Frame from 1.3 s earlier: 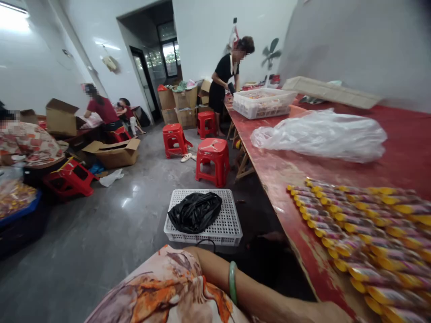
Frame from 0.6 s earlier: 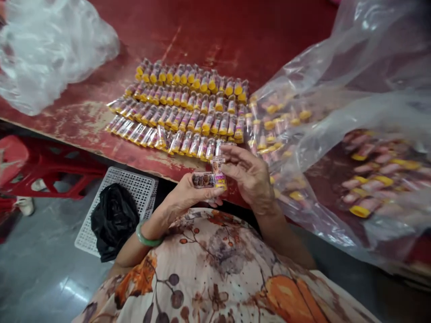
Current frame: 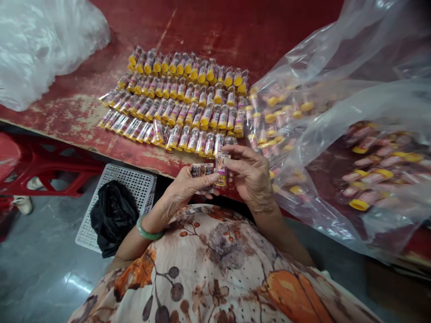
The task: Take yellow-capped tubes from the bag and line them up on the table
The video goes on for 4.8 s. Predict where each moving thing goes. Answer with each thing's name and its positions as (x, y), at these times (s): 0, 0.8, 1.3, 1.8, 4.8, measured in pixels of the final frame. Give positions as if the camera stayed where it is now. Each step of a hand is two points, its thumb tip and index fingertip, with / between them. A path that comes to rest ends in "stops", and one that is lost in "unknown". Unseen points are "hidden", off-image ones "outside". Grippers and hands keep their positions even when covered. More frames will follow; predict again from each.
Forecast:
bunch of printed label sleeves: (202, 171) (218, 166) (228, 162) (235, 164) (233, 143)
yellow-capped clear tube: (221, 171) (237, 169) (247, 162) (259, 162) hidden
left hand: (222, 176)/(220, 176) (242, 173)/(233, 171) (253, 166)/(241, 170) (262, 169)/(249, 172) (255, 145)/(244, 140)
right hand: (225, 159)/(224, 149) (243, 159)/(240, 151) (264, 165)/(269, 144) (265, 180)/(274, 171) (366, 182)/(378, 166)

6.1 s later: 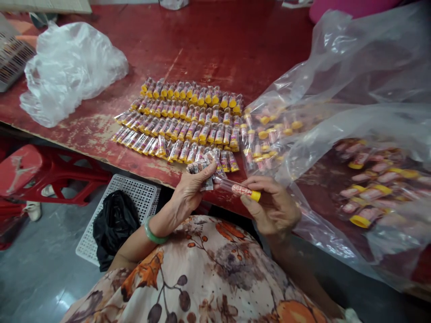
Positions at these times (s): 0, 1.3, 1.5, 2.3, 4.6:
bunch of printed label sleeves: (203, 168) (204, 184) (205, 185) (220, 186) (224, 75)
yellow-capped clear tube: (237, 188) (222, 183) (223, 184) (241, 187) hidden
left hand: (220, 164)/(214, 164) (226, 193)/(222, 186) (231, 196)/(226, 188) (241, 195)/(242, 187) (239, 80)/(232, 85)
right hand: (243, 197)/(250, 189) (236, 195)/(228, 193) (238, 196)/(229, 196) (240, 203)/(256, 172) (350, 204)/(339, 198)

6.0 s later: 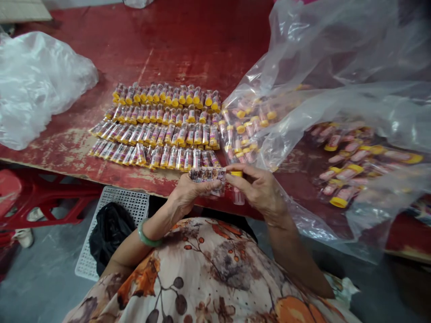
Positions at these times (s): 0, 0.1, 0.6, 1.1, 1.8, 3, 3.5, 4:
bunch of printed label sleeves: (207, 177) (204, 174) (205, 177) (204, 182) (198, 184) (210, 195) (211, 195) (206, 185)
yellow-capped clear tube: (238, 187) (242, 190) (239, 204) (235, 197) (227, 195) (223, 187) (224, 187) (226, 190)
left hand: (224, 183)/(219, 176) (221, 178)/(215, 171) (219, 174)/(213, 174) (221, 176)/(214, 178) (213, 181)/(211, 181) (233, 204)/(234, 206) (233, 205)/(232, 209) (224, 185)/(219, 183)
right hand: (227, 177)/(225, 173) (237, 182)/(233, 174) (243, 199)/(244, 197) (232, 203)/(245, 199) (224, 201)/(231, 198) (234, 202)/(233, 192) (239, 202)/(234, 197) (236, 201)/(236, 196)

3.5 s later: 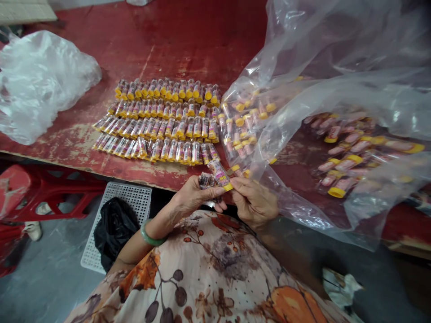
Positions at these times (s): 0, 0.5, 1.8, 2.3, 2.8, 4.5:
bunch of printed label sleeves: (208, 182) (203, 172) (205, 175) (203, 166) (197, 66) (219, 174)
yellow-capped clear tube: (220, 175) (222, 177) (222, 176) (220, 167) (202, 75) hidden
left hand: (228, 190)/(228, 195) (220, 171)/(216, 172) (227, 179)/(224, 178) (227, 165)/(219, 167) (205, 79)/(201, 76) (235, 185)/(232, 175)
right hand: (235, 189)/(230, 184) (232, 188)/(231, 183) (233, 190)/(231, 189) (236, 188)/(237, 188) (256, 196)/(250, 195) unknown

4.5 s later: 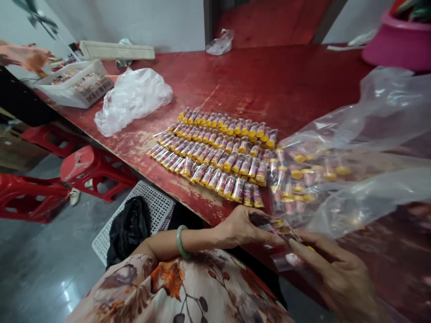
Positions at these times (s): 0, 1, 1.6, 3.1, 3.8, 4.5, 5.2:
bunch of printed label sleeves: (271, 226) (243, 203) (244, 207) (245, 219) (248, 218) (261, 230) (253, 143)
yellow-capped clear tube: hidden (283, 248) (288, 257) (267, 223) (270, 222) (284, 241) (264, 138)
left hand: (295, 251)/(287, 233) (261, 203)/(252, 201) (260, 205)/(252, 207) (271, 237)/(265, 228) (273, 230)/(270, 229) (285, 245)/(284, 248) (268, 148)/(255, 158)

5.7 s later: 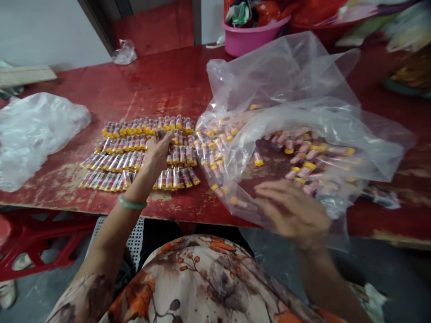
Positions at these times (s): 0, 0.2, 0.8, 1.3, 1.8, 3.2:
bunch of printed label sleeves: (160, 136) (184, 175) (181, 195) (176, 199) (176, 197) (174, 206)
yellow-capped clear tube: hidden hidden (230, 197) (208, 193) (214, 210) (190, 208)
left hand: (177, 135)/(175, 140) (191, 171)/(194, 166) (195, 201)/(192, 192) (186, 198)/(185, 193) (184, 190)/(182, 189) (188, 208)/(192, 201)
right hand: (260, 197)/(254, 190) (275, 163)/(259, 157) (213, 197)/(219, 185) (200, 200)/(198, 188) (212, 212)/(214, 205) (201, 221)/(195, 210)

